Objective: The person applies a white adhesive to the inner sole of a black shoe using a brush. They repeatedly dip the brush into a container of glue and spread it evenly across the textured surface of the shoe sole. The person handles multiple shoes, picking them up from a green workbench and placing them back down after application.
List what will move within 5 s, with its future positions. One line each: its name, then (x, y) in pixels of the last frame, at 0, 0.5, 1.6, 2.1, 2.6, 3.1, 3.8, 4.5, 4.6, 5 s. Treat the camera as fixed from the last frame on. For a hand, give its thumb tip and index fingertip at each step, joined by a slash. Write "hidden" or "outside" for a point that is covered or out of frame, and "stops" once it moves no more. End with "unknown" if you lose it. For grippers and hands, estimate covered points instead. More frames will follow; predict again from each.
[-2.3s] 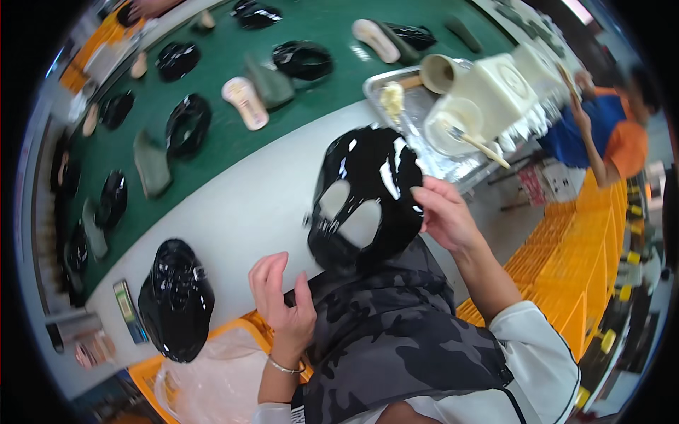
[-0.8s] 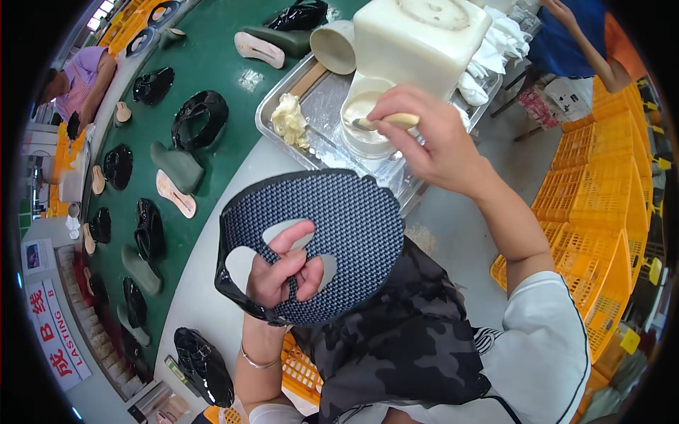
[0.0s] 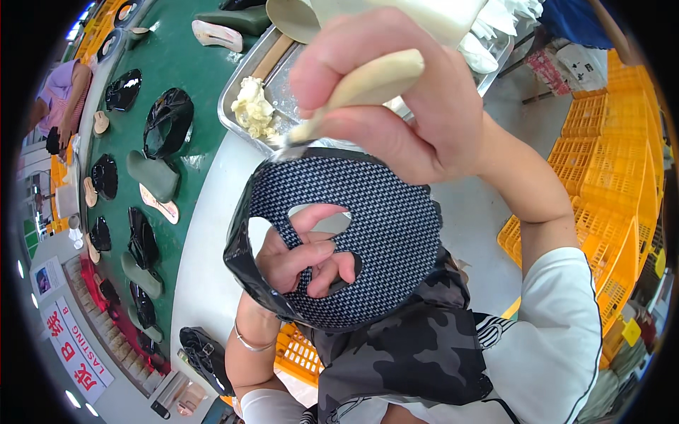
wooden-handled glue brush: (345, 98) (388, 94) (437, 158) (441, 138) (453, 143) (494, 229) (433, 111) outside outside outside
black patent shoe upper: (334, 238) (312, 239) (288, 222) (276, 208) (262, 208) (250, 268) (236, 203) (302, 201) (322, 198) (300, 234)
left hand: (324, 246)/(342, 208) (298, 248)/(312, 206) (306, 244)/(263, 209) (297, 208)/(289, 184) (296, 200)/(279, 159) (292, 234)/(260, 195) (259, 208)/(238, 181) (288, 238)/(270, 208) (297, 239)/(289, 208) (283, 237)/(258, 204)
right hand: (325, 117)/(309, 82) (367, 94)/(355, 71) (459, 127)/(456, 108) (451, 103)/(454, 77) (426, 131)/(444, 90) (504, 197)/(507, 134) (465, 90)/(487, 56) outside outside outside

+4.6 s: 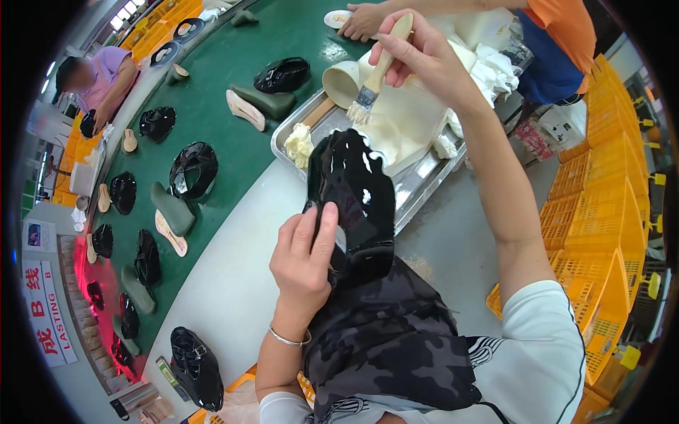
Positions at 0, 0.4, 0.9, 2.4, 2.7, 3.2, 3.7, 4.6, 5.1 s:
wooden-handled glue brush: (381, 68) (380, 71) (398, 76) (387, 69) (391, 65) (392, 62) (392, 66) (390, 97) (373, 163)
black patent shoe upper: (351, 207) (328, 234) (275, 254) (247, 226) stops
black patent shoe upper: hidden hidden hidden hidden hidden hidden hidden (237, 318) (228, 338)
stack of black shoe uppers: (196, 368) (196, 368) (196, 368) (191, 379) (201, 364) (194, 354) (189, 358) stops
left hand: (325, 239)/(330, 206) (314, 237)/(305, 204) (271, 267)/(264, 240) (190, 367)/(175, 374) (192, 361)/(176, 361) (172, 350)/(161, 350) (233, 357)/(223, 349) (245, 334)/(239, 330) (218, 350)/(213, 346)
right hand: (384, 37)/(383, 35) (383, 37)/(381, 37) (415, 44)/(414, 44) (386, 35)/(375, 37) (392, 33)/(381, 34) (393, 31)/(382, 31) (393, 33)/(381, 33) (404, 60)/(393, 56) (377, 168)/(371, 162)

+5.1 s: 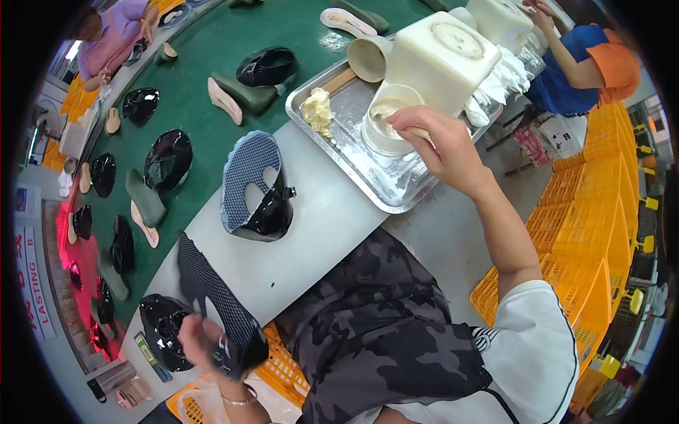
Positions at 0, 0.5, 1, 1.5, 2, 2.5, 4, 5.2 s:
wooden-handled glue brush: (403, 125) (433, 105) (412, 129) (431, 125) (448, 134) (453, 144) (458, 147) (469, 167)
black patent shoe upper: (220, 307) (332, 219) (374, 225) (361, 222) (345, 214) (343, 201) (365, 164) (379, 182)
left hand: (207, 321)/(202, 316) (306, 225)/(331, 198) (353, 231)/(369, 209) (340, 230)/(353, 203) (323, 226)/(328, 202) (326, 224)/(319, 189) (369, 179)/(346, 147) (376, 181)/(364, 175)
right hand: (406, 131)/(402, 123) (461, 82)/(449, 76) (405, 133)/(406, 118) (429, 116)/(420, 104) (469, 115)/(453, 108) (481, 124)/(467, 122) (456, 136)/(463, 122) (473, 165)/(488, 147)

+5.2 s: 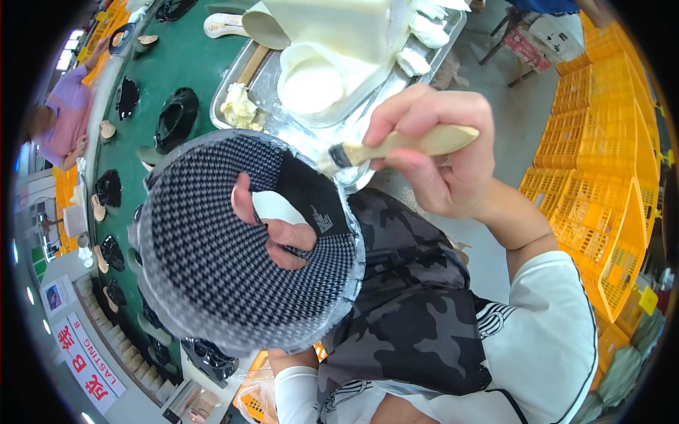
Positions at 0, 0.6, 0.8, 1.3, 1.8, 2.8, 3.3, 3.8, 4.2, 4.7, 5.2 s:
wooden-handled glue brush: (398, 146) (359, 96) stops
black patent shoe upper: (196, 237) (196, 237) (196, 237) (196, 237) (196, 237) (196, 237) (196, 237) (198, 224) (94, 127) outside outside
black patent shoe upper: (251, 240) (225, 208) (223, 217) (252, 223) outside (235, 0) (219, 13) stops
left hand: (291, 196)/(259, 212) (231, 225)/(205, 199) (229, 235)/(202, 207) (295, 243)/(246, 220) (308, 175)/(312, 175) (321, 183)/(318, 175) (343, 192)/(339, 193) (345, 189)/(343, 190) (339, 188)/(339, 185) (333, 190)/(334, 185) (336, 198)/(333, 193)
right hand: (399, 146)/(417, 110) (389, 89)/(387, 74) (446, 114)/(434, 103) (341, 222)/(318, 243) outside outside (248, 193)/(260, 179) (229, 180)/(244, 175) (166, 19)/(186, 16) outside outside

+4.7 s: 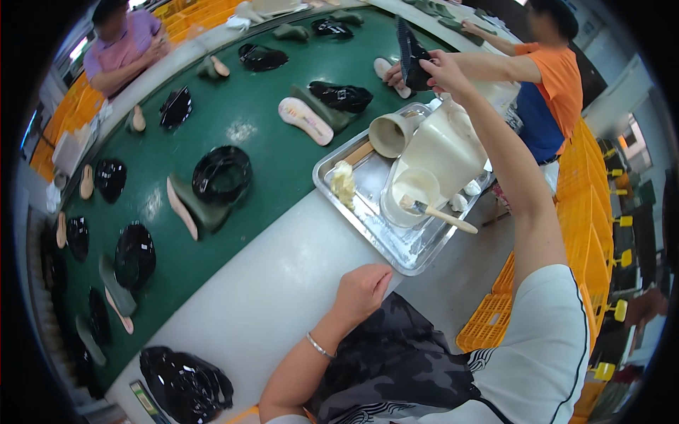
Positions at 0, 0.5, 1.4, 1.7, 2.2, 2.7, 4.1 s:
black patent shoe upper: (413, 56) (400, 62) (368, 71) stops
stack of black shoe uppers: (186, 385) (186, 385) (186, 385) (186, 385) (186, 385) (183, 391) (208, 376)
left hand: (388, 277)/(388, 273) (388, 283)/(387, 279) (385, 276)/(385, 272) (385, 268)/(385, 265) (400, 270)/(398, 264) (404, 267)/(401, 262) (390, 267)/(389, 266)
right hand: (419, 60)/(425, 56) (409, 62)/(410, 55) (432, 68)/(426, 75) (476, 176)/(473, 195) (265, 364)/(246, 364) (226, 373)/(205, 384) (284, 379)/(267, 382)

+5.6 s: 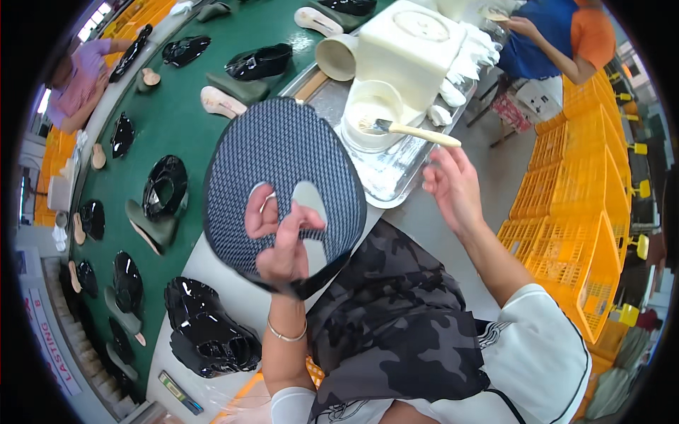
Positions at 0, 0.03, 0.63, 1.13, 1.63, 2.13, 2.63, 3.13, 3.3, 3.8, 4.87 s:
wooden-handled glue brush: (412, 131) (414, 131) (390, 107) (426, 82) (425, 97) (398, 94) (413, 86) (432, 82) (421, 91) (423, 107) (458, 131)
black patent shoe upper: (284, 196) (284, 200) (309, 234) (351, 221) (354, 225) (342, 230) (330, 222) (324, 202) (322, 189) (318, 169) (309, 187)
left hand: (292, 216)/(270, 187) (290, 218)/(270, 189) (297, 256)/(304, 220) (338, 222)/(357, 199) (352, 238)/(342, 218) (333, 237)/(331, 214) (323, 230)/(312, 203) (327, 230)/(296, 188) (330, 220)/(292, 180) (328, 193)/(290, 164) (321, 181)/(303, 155)
right hand: (442, 155)/(433, 144) (444, 147)/(435, 136) (395, 113)/(388, 104) (434, 79)/(417, 64) (416, 104)/(405, 89) (398, 90)/(398, 80) (427, 75)/(411, 65) (463, 68)/(440, 58) (446, 77)/(428, 73) (426, 93)/(426, 82) (450, 130)/(449, 110)

